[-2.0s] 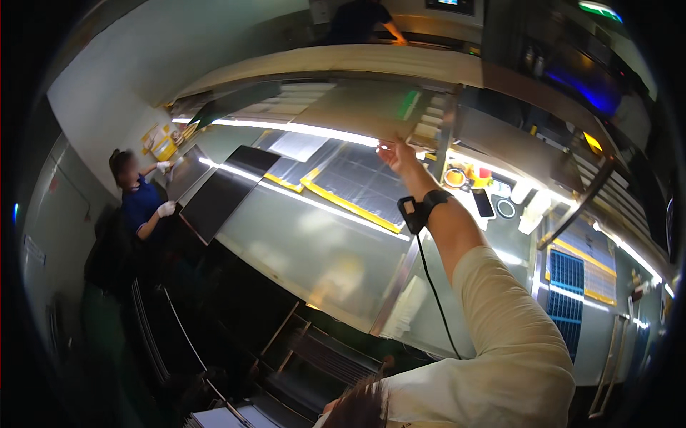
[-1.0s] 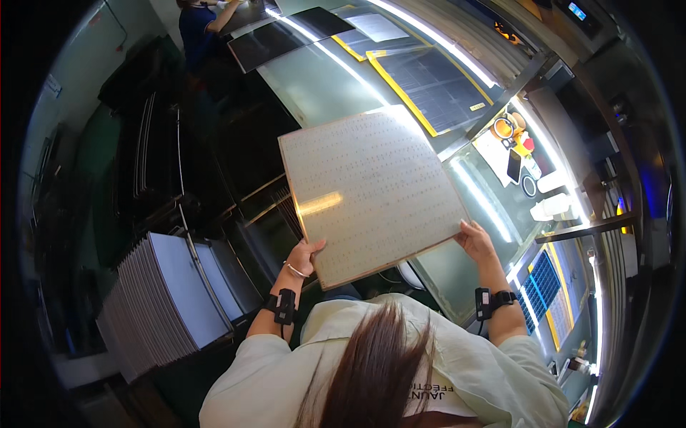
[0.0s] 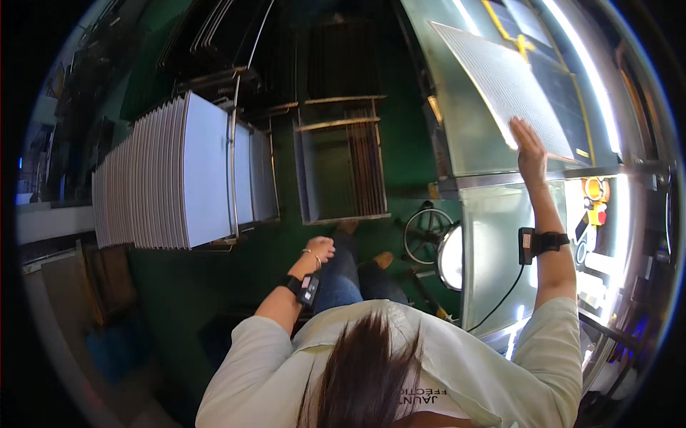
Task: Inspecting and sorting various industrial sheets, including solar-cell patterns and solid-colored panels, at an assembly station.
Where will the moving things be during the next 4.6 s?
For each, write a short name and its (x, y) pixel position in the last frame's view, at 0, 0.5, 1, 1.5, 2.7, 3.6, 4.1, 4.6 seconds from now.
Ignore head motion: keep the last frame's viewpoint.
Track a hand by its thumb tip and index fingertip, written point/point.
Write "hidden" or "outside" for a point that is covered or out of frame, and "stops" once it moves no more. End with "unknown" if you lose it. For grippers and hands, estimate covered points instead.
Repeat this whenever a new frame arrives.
white copper-edged panel: (506, 91) (486, 108) (486, 108) (486, 108) (486, 108) (486, 108) (473, 110) (468, 105)
white copper-edged panel: hidden (300, 168) (293, 161) (294, 142) (546, 267) (504, 266) stops
clear film with dense printed pattern: (506, 91) (486, 108) (486, 108) (486, 108) (486, 108) (486, 108) (472, 111) (514, 96)
left hand: (332, 240)/(333, 242) (308, 185)/(302, 191) (287, 176)/(280, 183) (205, 177)/(194, 193) (519, 186)/(512, 210) (421, 149)/(417, 157) (410, 127)/(401, 124) (454, 158)/(457, 123)
right hand: (521, 143)/(512, 127) (454, 299)/(446, 291) (413, 288)/(409, 283) (392, 180)/(375, 181) (520, 346)/(525, 338) (461, 196)/(479, 187) (439, 179)/(455, 168) (543, 133)/(538, 128)

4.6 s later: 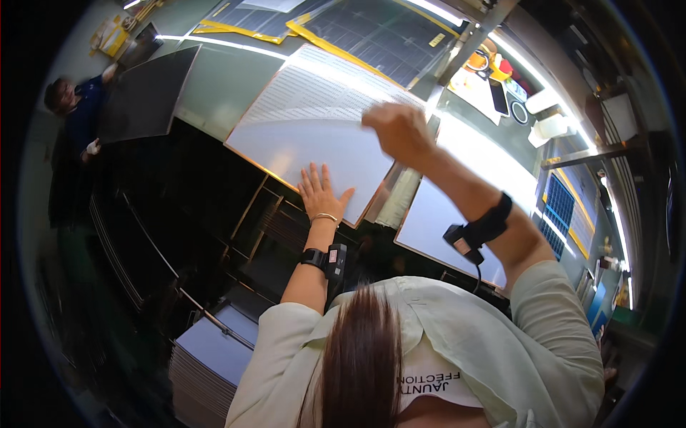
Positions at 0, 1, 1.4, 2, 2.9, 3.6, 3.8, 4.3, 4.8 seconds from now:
clear film with dense printed pattern: (332, 94) (466, 210) (463, 211) (460, 214) (462, 220) (462, 205) stops
left hand: (350, 190)/(322, 165) (392, 232)/(389, 219) (385, 236)/(382, 232) (382, 235)/(377, 231) (384, 234)/(383, 233) (370, 240)/(363, 234) (392, 224)/(397, 201) (438, 134)/(433, 113) (428, 149)/(417, 122)
right hand: (380, 122)/(372, 123) (498, 289)/(500, 286) (497, 283)/(498, 287) (497, 283)/(498, 287) (500, 284)/(500, 288) (524, 192)/(528, 182) (524, 188)/(529, 177) (528, 194)/(532, 183) (463, 268)/(478, 245)

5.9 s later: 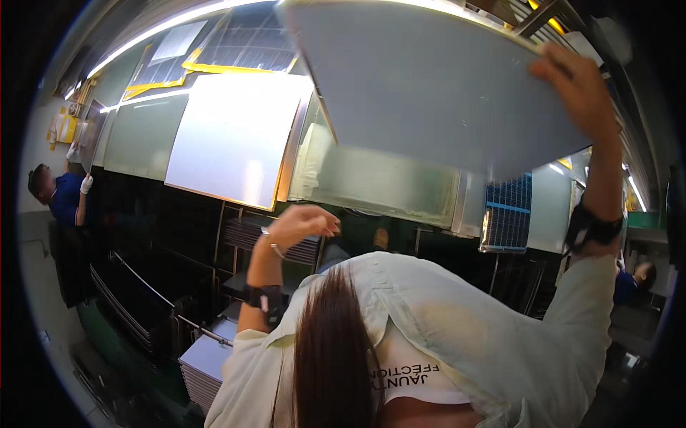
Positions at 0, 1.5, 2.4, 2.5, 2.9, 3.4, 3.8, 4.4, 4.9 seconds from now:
white copper-edged panel: (236, 137) (232, 135) (125, 191) (181, 175) (241, 175) (239, 171) (239, 170) (231, 153) (231, 153)
white copper-edged panel: (439, 91) (397, 172) stops
clear film with sparse printed pattern: hidden hidden (123, 192) (178, 176) (241, 175) (237, 171) (152, 82) (375, 161) (397, 175)
left hand: (326, 214)/(334, 217) (263, 200)/(270, 207) (147, 253)/(169, 209) (142, 264)/(155, 218) (224, 240)/(238, 219) (219, 238)/(232, 214) (245, 220)/(254, 214) (234, 182)/(272, 176) (321, 228)/(314, 228)
right hand: (526, 73)/(520, 67) (304, 213)/(306, 215) (204, 142)/(172, 142) (228, 164)/(196, 176) (293, 253)/(267, 227) (273, 232)/(273, 229) (163, 20)/(168, 15) (461, 216)/(459, 206) (461, 252)/(459, 253)

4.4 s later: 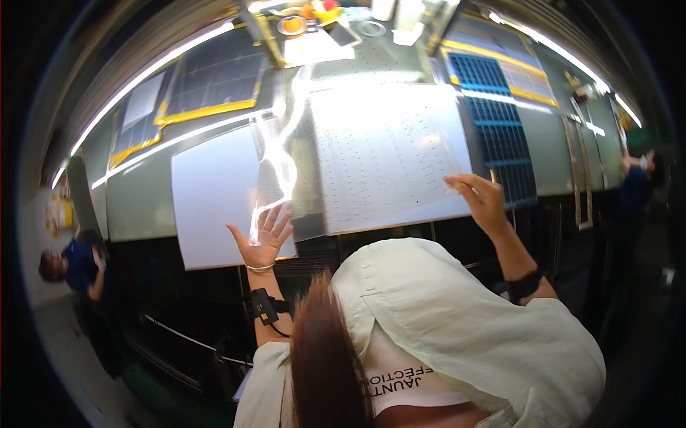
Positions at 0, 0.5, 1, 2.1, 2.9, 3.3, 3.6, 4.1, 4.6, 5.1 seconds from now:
white copper-edged panel: (391, 155) (391, 155) (391, 155) (391, 155) (391, 155) (391, 155) (391, 155) (391, 155) (387, 163) (397, 120)
clear film with sparse printed pattern: (359, 160) (388, 165) (385, 162) (388, 164) (380, 161) (386, 165) (386, 165) (386, 165) (387, 163) (396, 120)
left hand: (234, 223)/(269, 206) (330, 239)/(324, 241) (318, 232)/(315, 232) (322, 230)/(318, 230) (321, 219)/(307, 201) (326, 120)/(312, 104) (326, 118)/(310, 100) unknown
right hand: (457, 188)/(452, 179) (473, 219)/(472, 221) (470, 209)/(472, 212) (472, 209)/(476, 212) (444, 101)/(442, 89) (450, 105)/(448, 94) (444, 104)/(447, 90) (462, 207)/(473, 186) (481, 198)/(469, 207) (508, 208)/(502, 194)

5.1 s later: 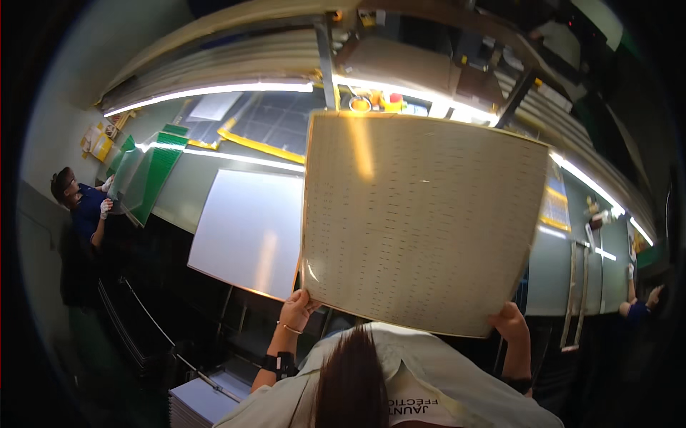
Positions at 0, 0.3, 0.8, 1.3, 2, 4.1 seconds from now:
white copper-edged panel: (249, 230) (249, 230) (249, 230) (250, 238) (219, 368) (258, 342)
white copper-edged panel: (418, 219) (384, 103) outside hidden hidden hidden
clear film with sparse printed pattern: (418, 219) (385, 103) outside hidden hidden hidden
left hand: (300, 290)/(310, 292) (239, 250)/(253, 238) (259, 292)/(272, 294) (263, 284)/(266, 280) (252, 388)/(255, 389) (295, 351)/(291, 350)
right hand: (490, 315)/(488, 302) (510, 220)/(503, 203) (323, 5)/(323, 4) (304, 186)/(303, 189) (393, 217)/(392, 199) unknown

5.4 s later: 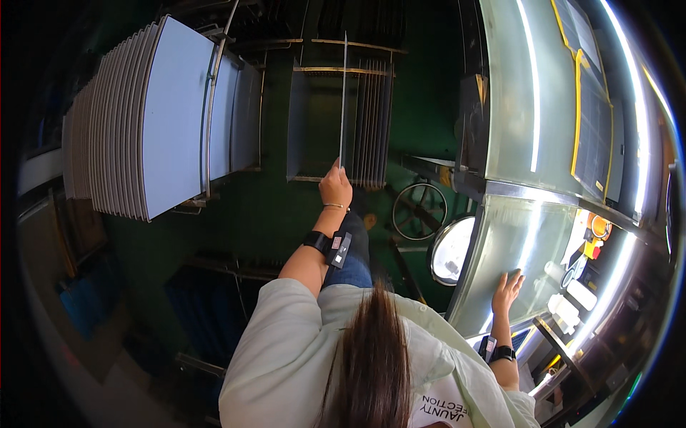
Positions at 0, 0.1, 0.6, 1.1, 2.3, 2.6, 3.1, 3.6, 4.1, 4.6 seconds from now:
solid blue panel: hidden hidden hidden hidden hidden hidden hidden (366, 322) (330, 394) (456, 380)
left hand: (342, 169)/(340, 158) (341, 169)/(340, 157) (343, 170)/(341, 162) (345, 166)/(343, 155) (462, 259)/(468, 247) (469, 247)/(489, 240) (480, 245)/(499, 231) (478, 238)/(503, 218) (461, 244)/(481, 226) (496, 298)/(482, 293)

